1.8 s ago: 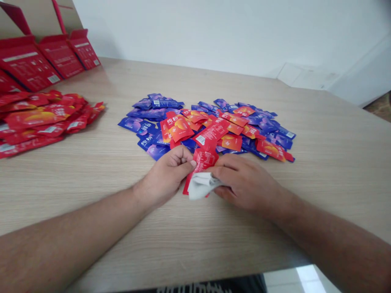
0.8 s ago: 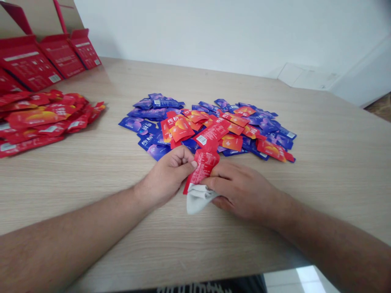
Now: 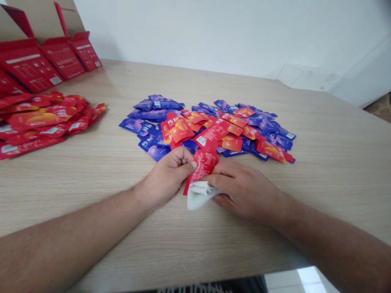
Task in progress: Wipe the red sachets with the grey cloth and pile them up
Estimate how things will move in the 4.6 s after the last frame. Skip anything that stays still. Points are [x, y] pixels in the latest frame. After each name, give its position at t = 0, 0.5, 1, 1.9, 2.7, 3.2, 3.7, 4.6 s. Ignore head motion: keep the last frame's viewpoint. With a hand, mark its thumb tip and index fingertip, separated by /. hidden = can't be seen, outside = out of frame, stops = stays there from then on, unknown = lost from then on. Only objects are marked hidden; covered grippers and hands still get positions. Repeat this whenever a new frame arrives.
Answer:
grey cloth: [202, 193] [208, 173] [203, 192] [203, 192] [207, 179] [205, 179] [209, 176] [216, 161]
right hand: [214, 190]/[207, 185] [216, 181]/[213, 173] [215, 190]/[208, 185] [215, 189]/[209, 184] [216, 183]/[212, 176] [216, 183]/[212, 178] [218, 178]/[218, 170] [220, 169]/[223, 165]

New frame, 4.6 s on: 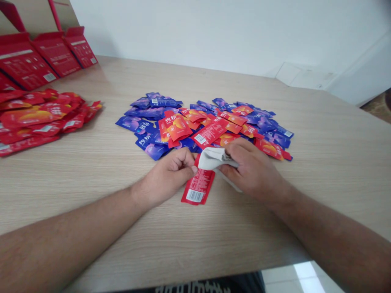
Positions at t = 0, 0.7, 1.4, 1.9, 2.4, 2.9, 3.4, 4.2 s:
grey cloth: [214, 159] [215, 159] [214, 159] [209, 172] [214, 161] [211, 166] [210, 170] [214, 163]
right hand: [218, 167]/[222, 163] [218, 166]/[222, 163] [217, 167]/[223, 163] [215, 174]/[218, 170] [217, 167]/[222, 165] [216, 171]/[220, 168] [216, 174]/[219, 170] [215, 171]/[222, 168]

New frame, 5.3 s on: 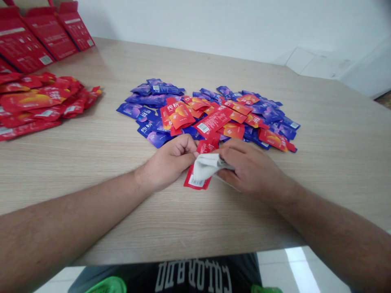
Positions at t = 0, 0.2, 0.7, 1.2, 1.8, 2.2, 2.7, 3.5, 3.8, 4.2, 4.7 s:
grey cloth: [208, 164] [211, 159] [194, 201] [204, 173] [210, 161] [222, 142] [205, 169] [193, 198] [195, 187] [194, 191] [196, 182]
right hand: [215, 168]/[218, 164] [216, 165]/[220, 161] [208, 190]/[201, 188] [213, 173]/[210, 167] [216, 163]/[223, 159] [219, 151]/[232, 151] [213, 172]/[216, 168] [209, 186]/[201, 185] [208, 184]/[203, 179] [209, 184]/[202, 181] [208, 179]/[202, 174]

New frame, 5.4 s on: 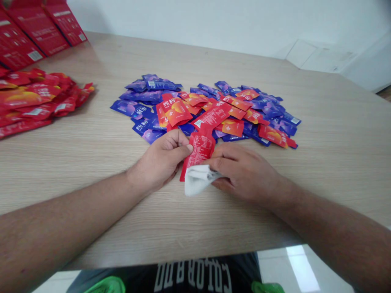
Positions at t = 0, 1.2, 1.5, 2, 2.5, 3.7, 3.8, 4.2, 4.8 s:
red sachet: [197, 158] [198, 160] [199, 158] [199, 158] [199, 159] [198, 168] [199, 167] [199, 164] [198, 160]
grey cloth: [200, 178] [204, 161] [195, 184] [192, 179] [196, 183] [210, 155] [213, 151] [208, 157] [197, 180]
left hand: [197, 149]/[187, 148] [197, 151]/[189, 151] [197, 152]/[188, 153] [197, 152]/[189, 154] [197, 153]/[188, 154] [199, 160]/[189, 159] [199, 159]/[189, 159] [199, 156]/[189, 155] [197, 152]/[188, 152]
right hand: [210, 175]/[208, 171] [211, 168]/[212, 162] [207, 181]/[202, 175] [205, 178]/[201, 173] [208, 179]/[205, 172] [212, 159]/[225, 156] [213, 158]/[225, 156] [214, 164]/[219, 160] [208, 180]/[207, 177]

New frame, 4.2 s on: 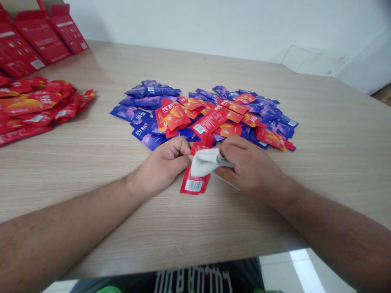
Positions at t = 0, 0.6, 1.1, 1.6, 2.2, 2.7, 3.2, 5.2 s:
grey cloth: [207, 161] [196, 185] [197, 191] [204, 169] [198, 185] [214, 150] [212, 152] [224, 168]
right hand: [213, 167]/[218, 164] [208, 184]/[206, 180] [209, 184]/[208, 182] [211, 175]/[213, 170] [209, 180]/[210, 177] [213, 159]/[227, 157] [213, 161]/[225, 158] [212, 167]/[205, 151]

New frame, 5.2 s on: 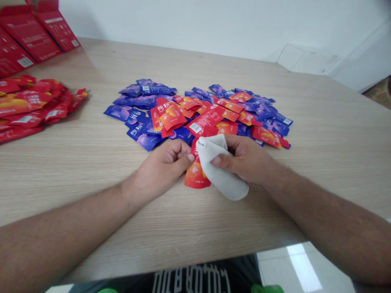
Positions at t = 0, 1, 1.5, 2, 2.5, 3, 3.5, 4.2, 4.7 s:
grey cloth: [221, 167] [208, 151] [207, 155] [200, 172] [208, 154] [203, 165] [197, 186] [203, 165] [198, 179]
left hand: [196, 155]/[190, 162] [196, 157]/[187, 162] [197, 163]/[189, 166] [195, 157]/[187, 160] stops
right hand: [208, 166]/[201, 150] [210, 162]/[217, 158] [210, 160]/[220, 157] [209, 171]/[210, 168] [209, 166]/[214, 161] [209, 170]/[212, 166] [208, 175]/[210, 173] [208, 170]/[212, 166] [207, 177]/[209, 174]

